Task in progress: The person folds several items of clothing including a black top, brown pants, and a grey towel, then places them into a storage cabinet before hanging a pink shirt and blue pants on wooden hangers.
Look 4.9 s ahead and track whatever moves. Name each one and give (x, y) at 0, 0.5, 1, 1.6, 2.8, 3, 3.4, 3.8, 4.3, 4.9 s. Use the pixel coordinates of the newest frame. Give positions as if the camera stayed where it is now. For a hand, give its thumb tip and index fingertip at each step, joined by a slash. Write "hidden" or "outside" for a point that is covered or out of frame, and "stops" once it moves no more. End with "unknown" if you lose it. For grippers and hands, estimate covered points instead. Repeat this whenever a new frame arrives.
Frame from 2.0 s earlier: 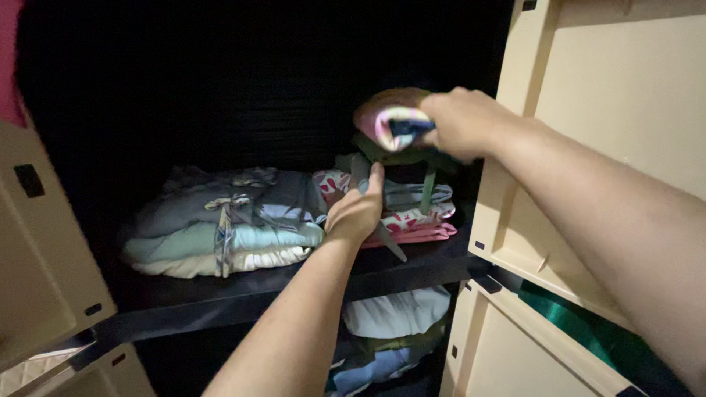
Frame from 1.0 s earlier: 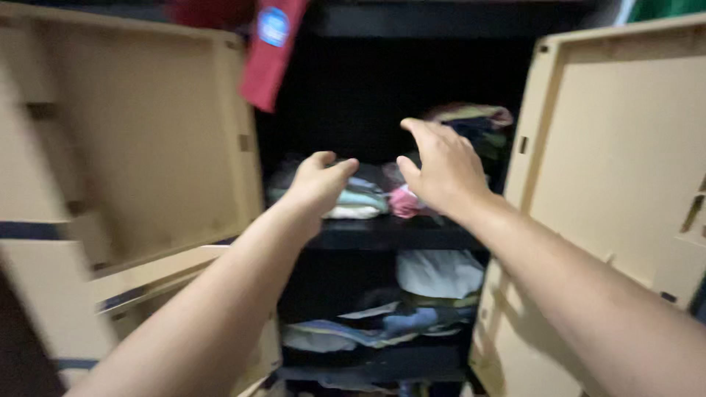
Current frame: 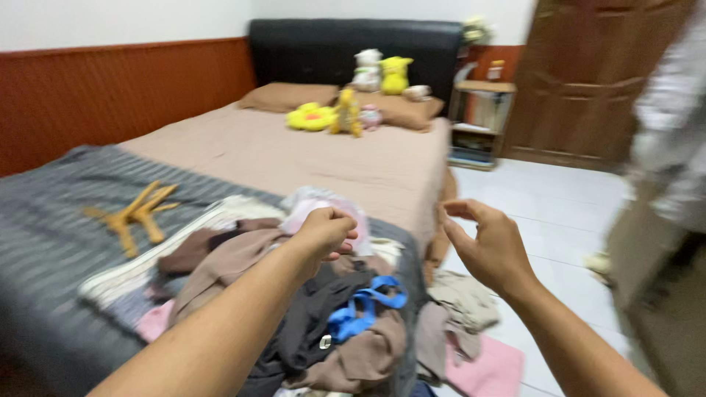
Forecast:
dark grey hijab: (309, 320) (309, 320) (321, 298) (262, 155) (232, 52) (227, 80) (223, 104) (233, 157) (208, 81) (266, 225)
left hand: (352, 225)/(353, 225) (292, 289)/(290, 296) (282, 254)/(282, 250) (246, 90)/(251, 97) outside outside (29, 9)/(46, 17) (102, 60)/(119, 75) (46, 75)/(64, 71) (104, 193)/(123, 190)
right hand: (447, 221)/(449, 207) (306, 272)/(309, 266) (327, 257)/(322, 259) (243, 109)/(247, 115) (313, 17)/(310, 9) (314, 52)/(320, 52) (288, 79)/(297, 96) (286, 112)/(287, 120) (307, 66)/(300, 57) (358, 266)/(360, 261)

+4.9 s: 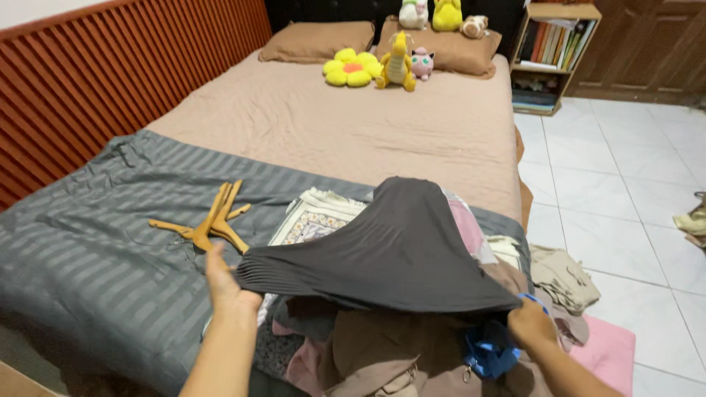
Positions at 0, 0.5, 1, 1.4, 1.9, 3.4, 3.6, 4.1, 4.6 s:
dark grey hijab: (392, 254) (384, 259) (386, 258) (386, 255) (383, 238) (376, 242) (359, 227) (369, 158) (388, 33)
left hand: (223, 244)/(240, 235) (334, 277)/(336, 272) (352, 314)/(344, 316) (365, 327)/(352, 310) (379, 302)/(361, 261) (273, 182)/(272, 178) (243, 172)/(246, 168) (252, 138)/(250, 122) outside
right hand: (517, 310)/(514, 298) (434, 333)/(424, 315) (421, 318)/(425, 303) (375, 302)/(370, 297) (365, 252)/(364, 252) (419, 266)/(426, 268) (467, 231)/(466, 221) (509, 98)/(491, 85) outside

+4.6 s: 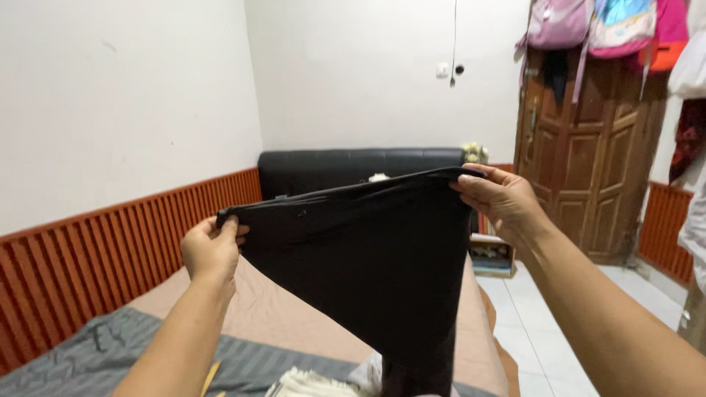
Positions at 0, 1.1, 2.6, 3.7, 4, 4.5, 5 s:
dark grey hijab: (375, 259) outside (401, 239) (430, 312) outside outside outside
left hand: (233, 218)/(238, 220) (354, 348)/(360, 347) (344, 195)/(345, 187) (369, 308)/(367, 301) outside outside outside
right hand: (465, 177)/(462, 168) (420, 342)/(412, 347) (458, 152)/(446, 152) (479, 303)/(472, 290) outside outside outside

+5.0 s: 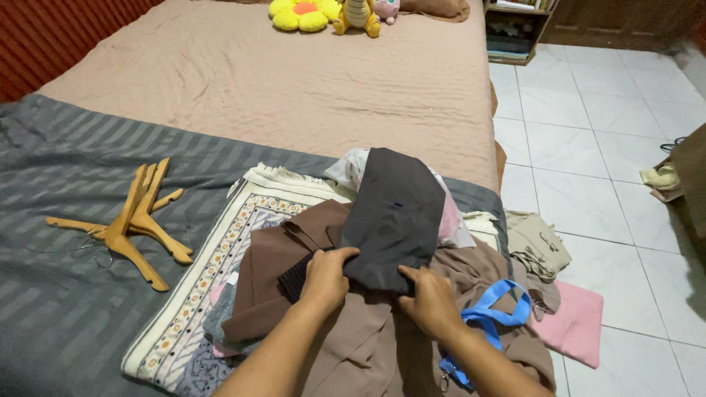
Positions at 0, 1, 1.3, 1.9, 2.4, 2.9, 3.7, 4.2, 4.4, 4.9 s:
dark grey hijab: (392, 224) (384, 262) (385, 257) (389, 291) (381, 270) (402, 321) (498, 314) outside outside hidden
left hand: (339, 277)/(357, 248) (345, 290)/(332, 274) (347, 282)/(343, 269) (359, 311)/(347, 288) (351, 281)/(336, 275) (361, 274)/(381, 274) (494, 259)/(488, 267) (575, 293)/(534, 291) outside unknown
right hand: (403, 298)/(403, 263) (396, 342)/(414, 291) (401, 336)/(377, 293) (418, 314)/(408, 299) (392, 330)/(382, 288) (422, 294)/(398, 297) (583, 237)/(489, 244) outside/(638, 379) outside unknown

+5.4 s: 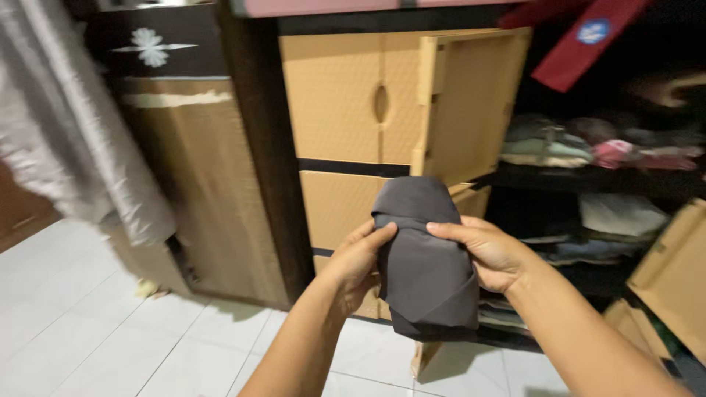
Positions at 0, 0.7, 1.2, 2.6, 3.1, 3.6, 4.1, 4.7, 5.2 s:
dark grey hijab: (426, 259) (643, 187) (620, 146) hidden hidden hidden hidden hidden hidden
left hand: (393, 227)/(402, 222) (598, 193)/(581, 187) (612, 176)/(613, 146) outside outside outside outside outside outside
right hand: (434, 224)/(419, 229) (658, 163)/(644, 166) (626, 126)/(643, 112) outside outside outside outside outside outside

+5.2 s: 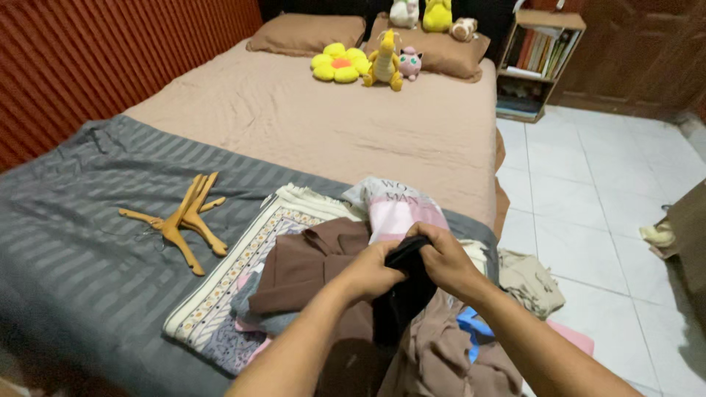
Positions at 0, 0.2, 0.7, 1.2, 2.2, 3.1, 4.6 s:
black hijab: (404, 287) (412, 271) (384, 229) (375, 110) (378, 282) (370, 255) (392, 309)
left hand: (408, 280)/(418, 261) (410, 249)/(425, 237) (368, 182)/(379, 171) (329, 73)/(346, 56) (356, 256)/(363, 226) (348, 280)/(349, 295) (387, 309)/(394, 311)
right hand: (423, 249)/(409, 247) (428, 214)/(420, 218) (439, 177)/(423, 169) (427, 81)/(420, 57) (411, 257)/(410, 244) (408, 290)/(408, 298) (419, 298)/(401, 308)

